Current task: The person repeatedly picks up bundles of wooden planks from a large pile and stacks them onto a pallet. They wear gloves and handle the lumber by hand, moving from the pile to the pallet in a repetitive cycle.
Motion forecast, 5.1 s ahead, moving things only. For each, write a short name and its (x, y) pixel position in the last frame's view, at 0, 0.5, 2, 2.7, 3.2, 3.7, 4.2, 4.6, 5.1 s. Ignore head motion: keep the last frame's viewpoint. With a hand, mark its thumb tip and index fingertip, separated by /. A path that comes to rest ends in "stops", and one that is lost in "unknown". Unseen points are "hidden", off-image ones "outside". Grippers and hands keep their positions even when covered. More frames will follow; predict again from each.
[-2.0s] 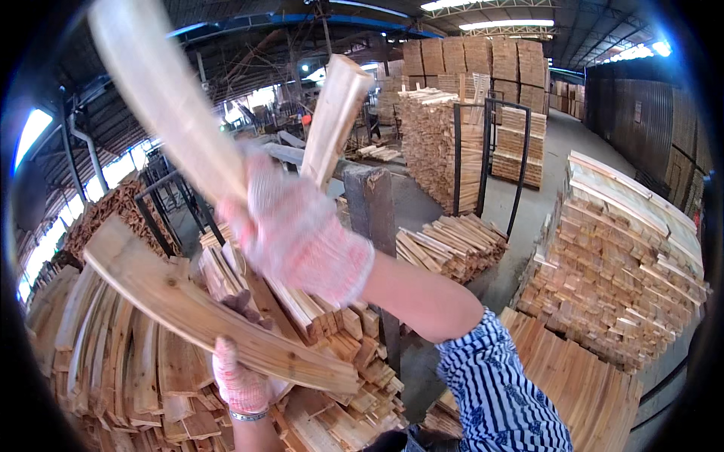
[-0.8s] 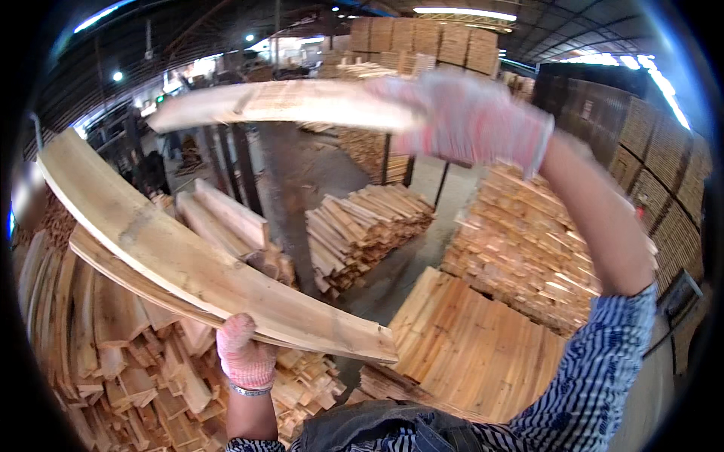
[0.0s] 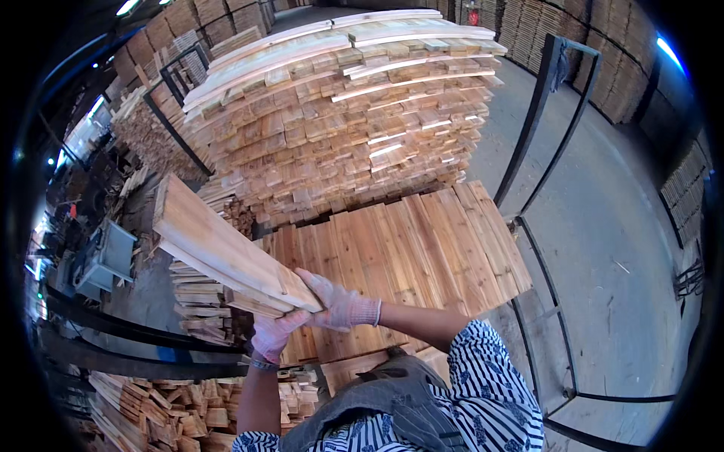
knotty wooden plank: (232, 288) (258, 260) hidden (280, 283) outside outside (211, 426) (225, 336) (320, 340)
wide pale wooden plank: (226, 269) (258, 213) (333, 236) (321, 231) stops
long pale wooden plank: (235, 243) (380, 215) (434, 222) hidden hidden hidden (418, 215) stops
pinkish wooden plank: hidden hidden hidden hidden (109, 417) (110, 427) (207, 414) (224, 241) (385, 274)
left hand: (302, 313)/(289, 285) (280, 246)/(256, 225) (321, 254)/(318, 228) (299, 290)/(270, 266) outside outside (209, 417)/(209, 393) (266, 353)/(238, 310) (357, 350)/(344, 320)
right hand: (301, 323)/(293, 268) (427, 247)/(420, 212) (433, 222)/(420, 213) (406, 232)/(398, 225) (167, 431)/(168, 420) (116, 420)/(117, 407) (346, 403)/(312, 387) (319, 369)/(297, 296) (447, 305)/(440, 266)

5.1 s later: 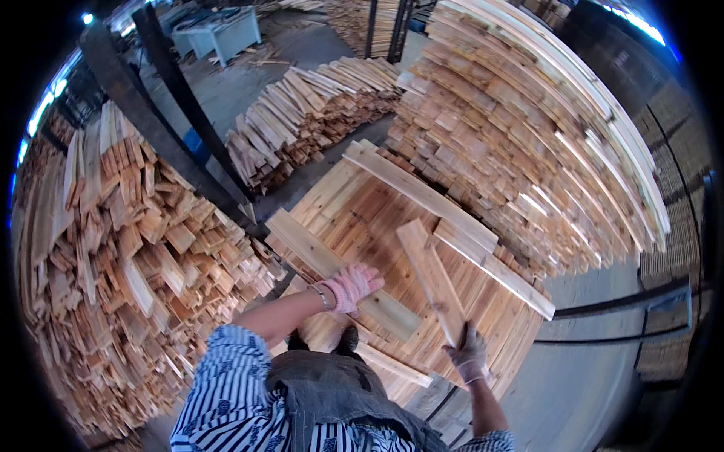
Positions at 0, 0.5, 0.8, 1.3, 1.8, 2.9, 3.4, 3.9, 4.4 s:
pinkish wooden plank: (436, 282) (425, 295) (429, 336) (439, 360) (452, 360) hidden hidden hidden hidden
large bundle of wooden planks: hidden hidden hidden hidden hidden (99, 140) (116, 142) (111, 147) (107, 155)
left hand: (356, 312)/(374, 281) (341, 297)/(354, 269) (342, 286)/(357, 262) (332, 284)/(359, 250) (334, 286)/(354, 252) (96, 210)/(116, 189) (106, 199)/(120, 184) (101, 203)/(113, 194) (99, 209)/(106, 200)
right hand: (444, 351)/(472, 321) (441, 344)/(453, 319) (453, 369)/(453, 345) (439, 369)/(439, 350) (459, 376)/(461, 355) (105, 95)/(130, 64) (130, 110)/(155, 99) (118, 126)/(147, 123) (124, 121)/(151, 127)

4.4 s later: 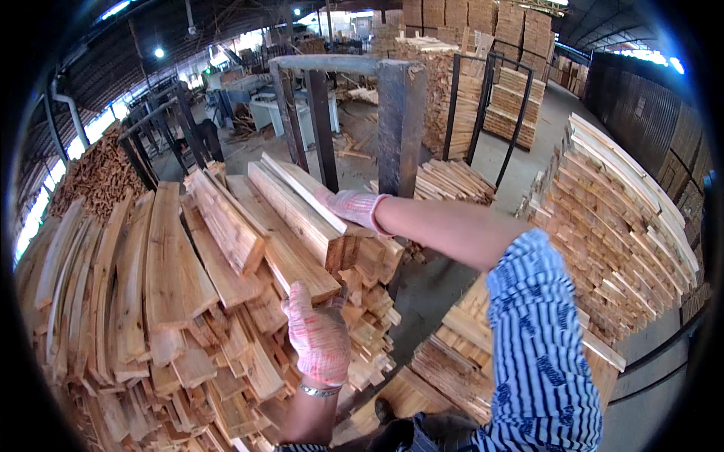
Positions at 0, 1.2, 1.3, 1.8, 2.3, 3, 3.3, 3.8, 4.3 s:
large bundle of wooden planks: (296, 224) (400, 325) (418, 340) (539, 366) (558, 363) (552, 356) (550, 350) (526, 339) (528, 336)
left hand: (307, 288)/(304, 279) (389, 372)/(402, 349) (413, 392)/(423, 366) (535, 384)/(521, 371) (540, 353)/(541, 355) (497, 326)/(482, 299) (481, 317)/(468, 289) (476, 308)/(470, 296) (500, 331)/(485, 314)
right hand: (318, 192)/(334, 208) (453, 323)/(430, 294) (470, 340)/(443, 311) (566, 360)/(534, 343) (573, 385)/(585, 379) (537, 361)/(559, 345) (549, 355)/(566, 340) (515, 339)/(537, 331) (516, 339)/(538, 329)

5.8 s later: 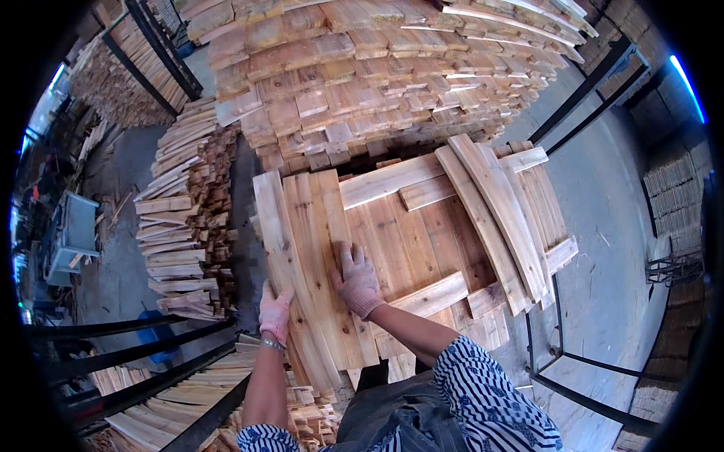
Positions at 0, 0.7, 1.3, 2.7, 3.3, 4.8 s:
large bundle of wooden planks: (317, 271) (310, 276) (317, 274) (344, 268) (341, 264) (358, 261)
left hand: (287, 289)/(269, 279) (283, 299)/(269, 286) (283, 293)/(261, 283) (310, 290)/(269, 284) (302, 289)/(268, 278) (374, 288)/(328, 256)
right hand: (332, 271)/(345, 245) (331, 280)/(337, 252) (468, 255)/(485, 216) (382, 267)/(397, 233) (375, 273)/(388, 245) (416, 263)/(430, 240)

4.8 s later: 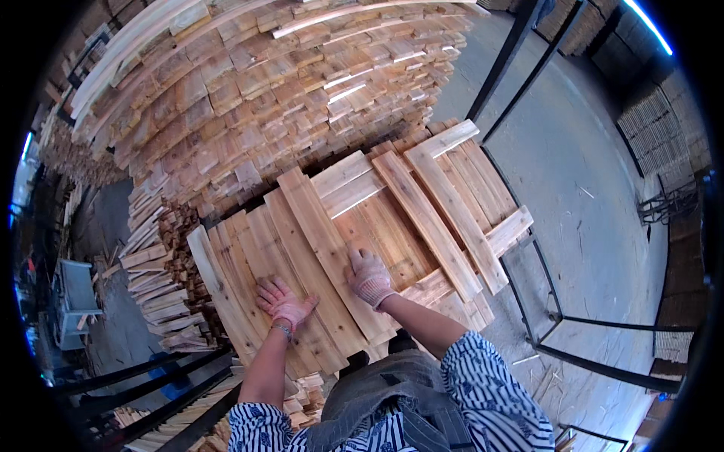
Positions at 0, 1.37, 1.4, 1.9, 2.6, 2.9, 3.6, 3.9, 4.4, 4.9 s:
large bundle of wooden planks: (296, 277) (324, 266) (323, 267) (316, 265) (334, 255) stops
left hand: (316, 299)/(270, 277) (310, 302)/(268, 278) (310, 302)/(268, 278) (316, 302)/(271, 280) (330, 287)/(291, 275) (350, 376)/(332, 370) unknown
right hand: (345, 270)/(357, 246) (457, 232)/(462, 203) (455, 233)/(461, 203) (377, 252)/(388, 223) (406, 229)/(406, 207) (378, 239)/(375, 213) unknown

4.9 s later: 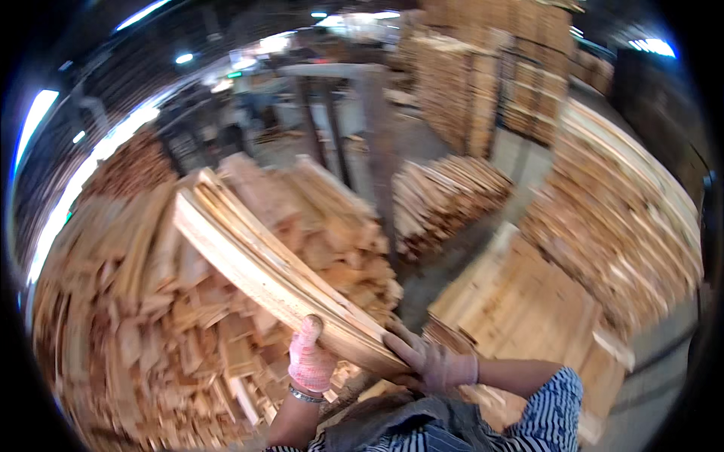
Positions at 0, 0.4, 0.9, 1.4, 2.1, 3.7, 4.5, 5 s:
small bundle of wooden planks: (283, 282) (504, 222) (569, 275) (583, 366) (583, 350) hidden hidden hidden
flat tan wooden plank: hidden hidden hidden hidden hidden hidden (51, 261) (57, 244)
left hand: (308, 323)/(317, 301) (507, 321)/(493, 287) (535, 328)/(545, 315) (515, 350)/(513, 318) (515, 350)/(515, 316) (528, 357)/(523, 341) (57, 270)/(48, 290) (59, 254)/(59, 273)
right hand: (396, 381)/(387, 331) (504, 342)/(534, 290) (560, 336)/(584, 319) (587, 367)/(585, 368) (575, 367)/(597, 359) (582, 358)/(581, 351) (384, 357)/(375, 346) (392, 347)/(385, 342)

